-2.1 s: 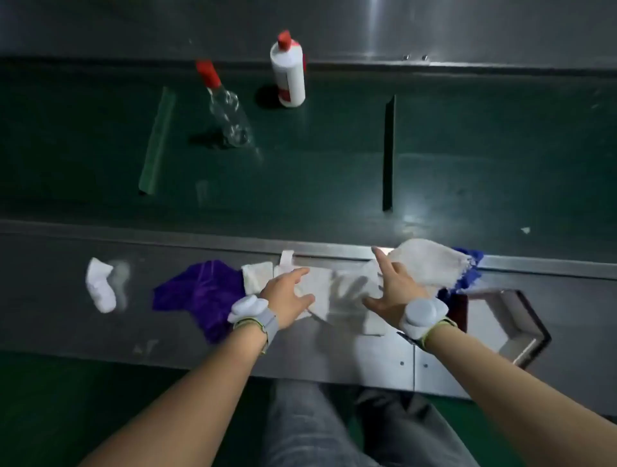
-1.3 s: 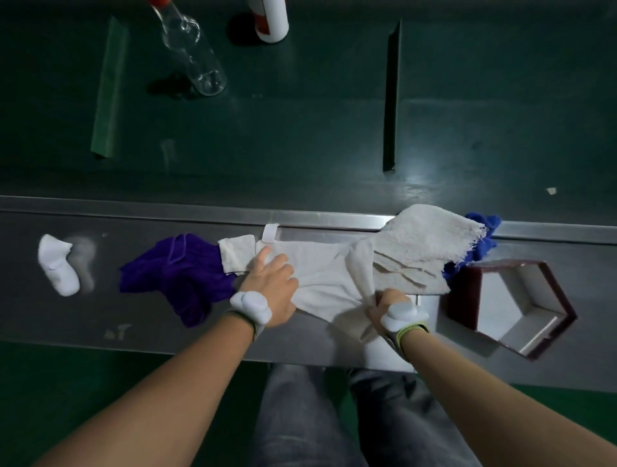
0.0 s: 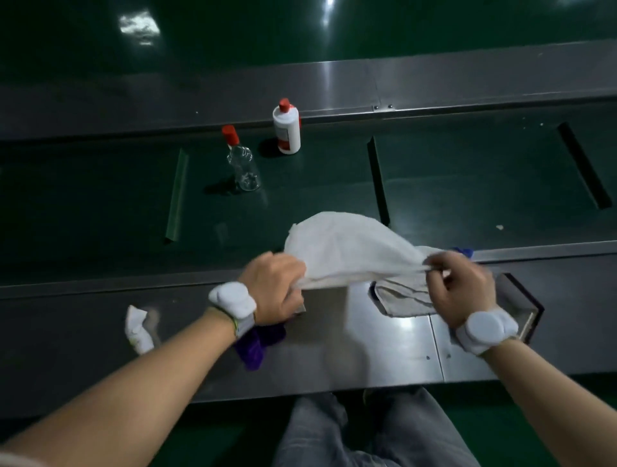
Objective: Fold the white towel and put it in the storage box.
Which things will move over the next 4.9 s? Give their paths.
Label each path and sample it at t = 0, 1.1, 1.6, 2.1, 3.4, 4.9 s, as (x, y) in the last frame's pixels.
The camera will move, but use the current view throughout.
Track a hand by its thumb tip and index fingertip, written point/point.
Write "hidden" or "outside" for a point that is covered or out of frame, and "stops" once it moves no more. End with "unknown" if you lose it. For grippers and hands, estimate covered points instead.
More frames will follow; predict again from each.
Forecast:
white towel with tag: (347, 250) (350, 346) (371, 335) (383, 341) (371, 335) (495, 297)
left hand: (296, 288)/(288, 286) (318, 359)/(294, 363) (367, 352)/(361, 354) (368, 362)/(355, 361) (358, 327)/(348, 325) (412, 330)/(411, 325)
right hand: (435, 266)/(427, 265) (383, 353)/(393, 361) (390, 330)/(383, 346) (398, 376)/(400, 364) (384, 332)/(382, 321) (514, 319)/(526, 312)

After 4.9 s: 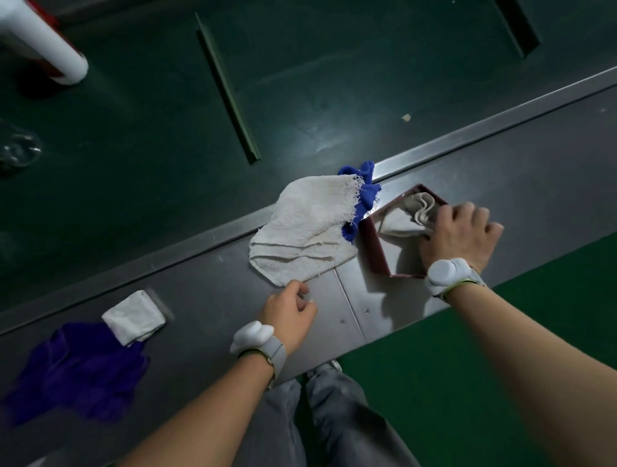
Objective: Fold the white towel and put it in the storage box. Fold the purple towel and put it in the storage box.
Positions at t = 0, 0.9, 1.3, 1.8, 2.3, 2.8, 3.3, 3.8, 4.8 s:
white towel with tag: (410, 219) (416, 231) (419, 237) stops
purple towel: (79, 374) (78, 371) (182, 370) (194, 363) (174, 397) outside hidden (19, 291) (225, 312)
left hand: (309, 301)/(307, 295) (108, 395)/(106, 389) (166, 382)/(164, 387) (156, 378)/(162, 375) (113, 410)/(128, 399) unknown
right hand: (434, 243)/(447, 231) (167, 370)/(178, 357) (215, 351)/(216, 346) (185, 349)/(176, 326) (158, 390)/(162, 378) (152, 262)/(173, 251) unknown

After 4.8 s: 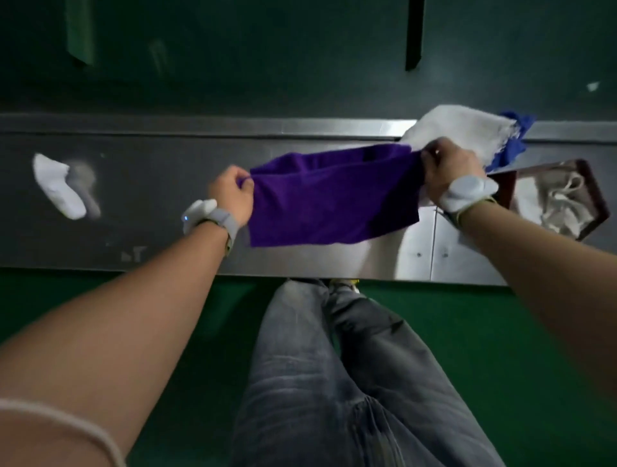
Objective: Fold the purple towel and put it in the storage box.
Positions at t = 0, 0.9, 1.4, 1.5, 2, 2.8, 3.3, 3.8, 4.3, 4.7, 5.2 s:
purple towel: (333, 197) (337, 197) (288, 169) (262, 146) (159, 171) (172, 205) (191, 198) (202, 191) (227, 199) (199, 198) (219, 198)
left hand: (248, 181)/(249, 181) (267, 228)/(267, 253) (170, 169)/(173, 175) (130, 144)/(130, 150) (72, 194)/(82, 208) (89, 184)/(94, 191) (131, 197)/(85, 202) (221, 218)/(213, 209) (210, 203)/(194, 205) (171, 198)/(159, 198) (206, 201)/(208, 190)
right hand: (425, 151)/(427, 154) (400, 212)/(411, 224) (401, 152)/(397, 155) (379, 115)/(373, 118) (270, 206)/(262, 209) (264, 199)/(253, 208) (222, 205)/(225, 198) (229, 177)/(229, 196) (228, 210)/(232, 199) (225, 214)/(228, 205) (231, 201)/(245, 218)

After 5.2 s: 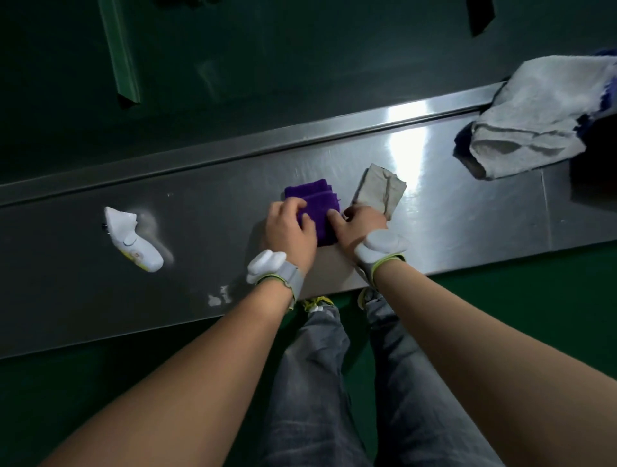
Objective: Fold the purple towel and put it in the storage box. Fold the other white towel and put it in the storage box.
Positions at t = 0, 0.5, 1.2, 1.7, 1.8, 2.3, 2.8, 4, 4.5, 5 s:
purple towel: (314, 209) (336, 224) outside outside outside outside outside outside stops
frayed white towel: (538, 116) (538, 116) (538, 116) (538, 116) (538, 116) (538, 116) (538, 116) (538, 116) (532, 112) (567, 153)
small folded cream cloth: (380, 191) (380, 191) (380, 191) (380, 191) (380, 191) (380, 191) (380, 191) (380, 191) (351, 192) (325, 204)
left hand: (305, 215)/(302, 203) (340, 242)/(318, 221) outside outside outside outside outside (472, 186)/(467, 176) (366, 209)/(339, 199) (516, 126)/(513, 84)
right hand: (329, 209)/(341, 226) (337, 238)/(345, 233) outside outside outside outside outside (602, 101)/(606, 77) (512, 132)/(508, 134) (535, 101)/(542, 92)

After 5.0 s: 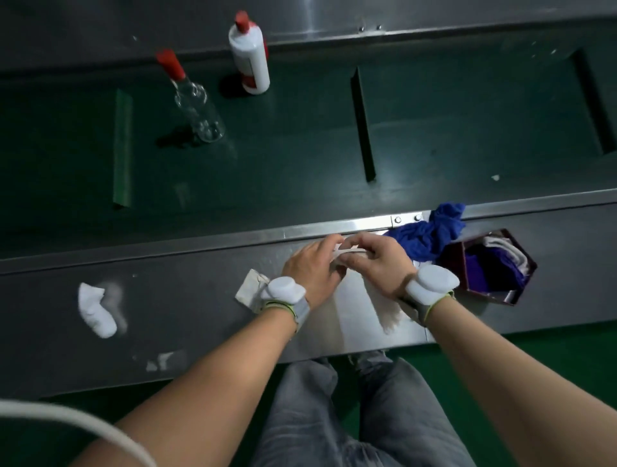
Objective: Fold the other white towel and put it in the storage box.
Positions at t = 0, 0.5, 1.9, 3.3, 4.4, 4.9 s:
frayed white towel: (371, 284) (310, 259) (335, 290) (335, 264) (367, 279) (344, 249)
left hand: (343, 264)/(342, 239) (272, 242)/(276, 237) (273, 343)/(269, 351) (284, 289)/(279, 291) (345, 295)/(340, 305) (313, 268)/(319, 260)
right hand: (340, 256)/(340, 253) (360, 244)/(389, 243) (408, 336)/(411, 343) (393, 260)/(388, 253) (388, 297)/(389, 299) (383, 258)/(387, 256)

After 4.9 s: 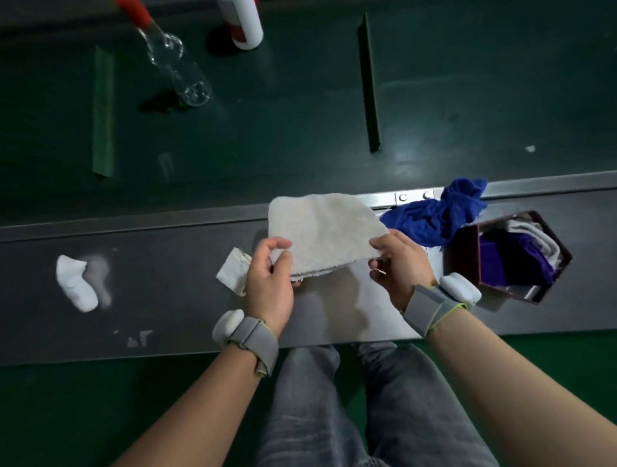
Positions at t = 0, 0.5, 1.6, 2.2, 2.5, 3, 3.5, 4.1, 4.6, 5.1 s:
frayed white towel: (323, 233) (324, 292) (341, 298) (375, 287) (514, 294) (544, 268) (549, 267) (499, 265) (492, 254) (484, 254)
left hand: (286, 253)/(292, 245) (312, 344)/(324, 324) (323, 288)/(301, 285) (376, 294)/(358, 284) (517, 323)/(505, 310) (484, 261)/(484, 249) (484, 256)/(498, 240) (508, 239)/(513, 238) (484, 241)/(509, 234) (436, 249)/(435, 234)
right hand: (370, 245)/(374, 243) (325, 354)/(329, 317) (369, 295)/(385, 296) (379, 300)/(391, 297) (509, 293)/(492, 286) (538, 272)/(541, 266) (546, 265)/(556, 260) (498, 262)/(517, 266) (498, 258)/(513, 250) (497, 265)/(507, 255)

